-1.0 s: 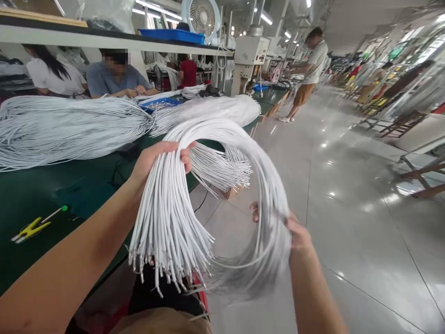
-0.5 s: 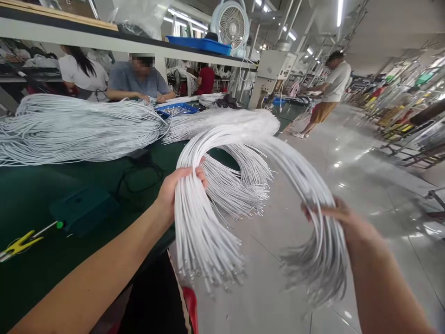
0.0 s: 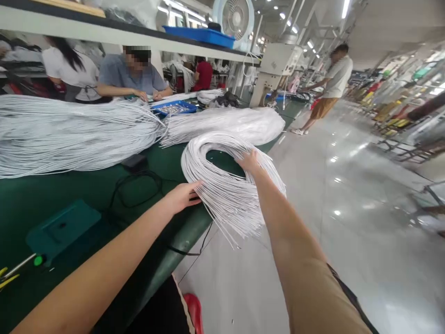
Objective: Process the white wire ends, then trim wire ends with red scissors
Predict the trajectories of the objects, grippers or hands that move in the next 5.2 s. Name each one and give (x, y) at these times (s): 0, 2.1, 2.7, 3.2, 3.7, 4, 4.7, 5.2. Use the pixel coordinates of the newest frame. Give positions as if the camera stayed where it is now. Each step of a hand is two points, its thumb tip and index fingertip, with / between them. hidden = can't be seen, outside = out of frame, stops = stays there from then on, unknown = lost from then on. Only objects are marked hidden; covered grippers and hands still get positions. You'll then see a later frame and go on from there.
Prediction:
left hand: (205, 183)/(205, 185) outside outside outside unknown
right hand: (237, 157)/(244, 152) (123, 209)/(131, 211) (124, 208)/(133, 210) (124, 207)/(134, 211) (121, 209)/(131, 211) (118, 211)/(127, 214) outside unknown

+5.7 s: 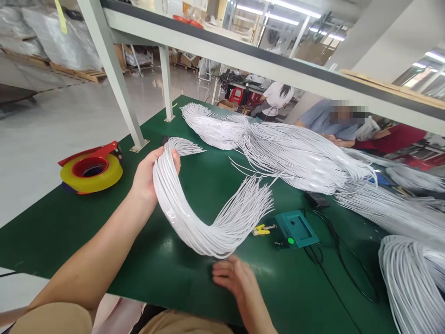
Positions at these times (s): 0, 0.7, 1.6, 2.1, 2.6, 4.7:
taped white wire bundle: (191, 232) (200, 235) (209, 202) (220, 126) (217, 125) (217, 125)
teal device with yellow clip: (296, 229) (296, 229) (296, 229) (296, 229) (296, 229) (300, 214)
left hand: (162, 148)/(172, 146) (117, 101)/(160, 122) (183, 117)/(191, 113) unknown
right hand: (239, 256)/(222, 257) (289, 175)/(284, 164) (259, 162)/(257, 162) (254, 108)/(251, 113) (418, 217)/(398, 203) outside

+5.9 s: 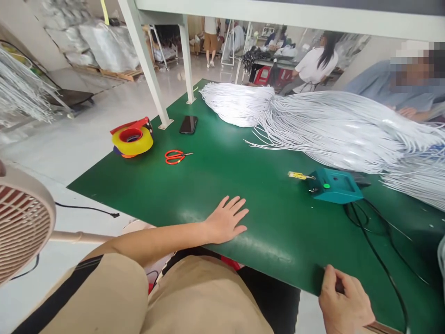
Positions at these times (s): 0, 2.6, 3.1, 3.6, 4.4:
red plastic stool: hidden (280, 310) (248, 313) (246, 314) outside

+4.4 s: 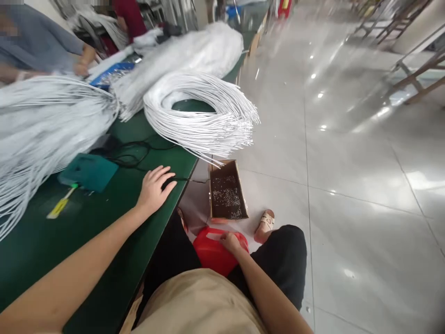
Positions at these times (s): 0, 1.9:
red plastic stool: (219, 249) (207, 250)
left hand: (174, 182)/(175, 176) outside
right hand: (220, 239)/(223, 240) (209, 236)/(214, 239)

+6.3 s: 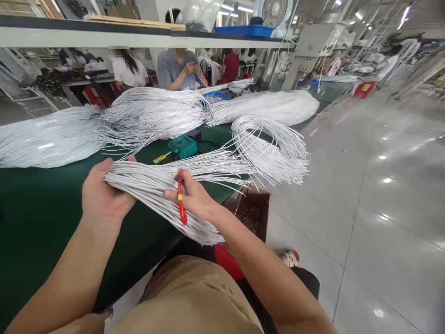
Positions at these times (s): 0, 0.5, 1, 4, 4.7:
white wire bundle with metal tips: (118, 174) (111, 191) (107, 231) (128, 177) (122, 186)
red scissors: (181, 197) (165, 216) (159, 238) hidden (238, 259)
cardboard scrap box: (252, 213) (252, 213) (252, 213) (249, 228) (247, 224)
left hand: (115, 162)/(125, 161) (114, 177)/(125, 172) (157, 187)/(161, 185) (201, 197)/(198, 178) (176, 216)/(178, 181)
right hand: (164, 194)/(175, 181) (159, 229)/(164, 193) (164, 246)/(161, 217) (233, 250)/(235, 253) (231, 248)/(230, 252)

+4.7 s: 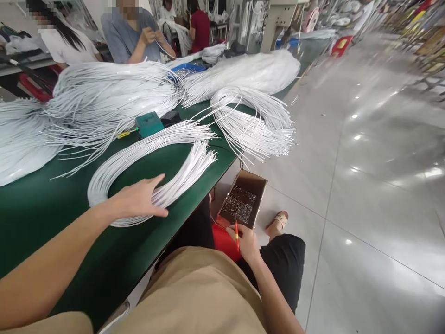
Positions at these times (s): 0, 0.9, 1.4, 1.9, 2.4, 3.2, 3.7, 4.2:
white wire bundle with metal tips: (101, 190) (114, 185) (113, 185) (119, 172) stops
red scissors: (237, 236) (238, 239) (244, 241) (258, 225) (262, 202) (257, 199) (249, 211) (246, 211)
cardboard scrap box: (243, 201) (254, 182) stops
left hand: (166, 211)/(162, 174) (210, 201)/(200, 179) (205, 182)/(203, 179) (240, 192)/(242, 193) (250, 197)/(247, 200) (244, 193)/(235, 191) stops
right hand: (229, 227)/(229, 231) (230, 231)/(229, 235) (237, 231)/(235, 238) (248, 211)/(242, 218) (253, 192)/(250, 193) (248, 188)/(245, 196) (241, 199)/(239, 205) (239, 202)/(248, 213)

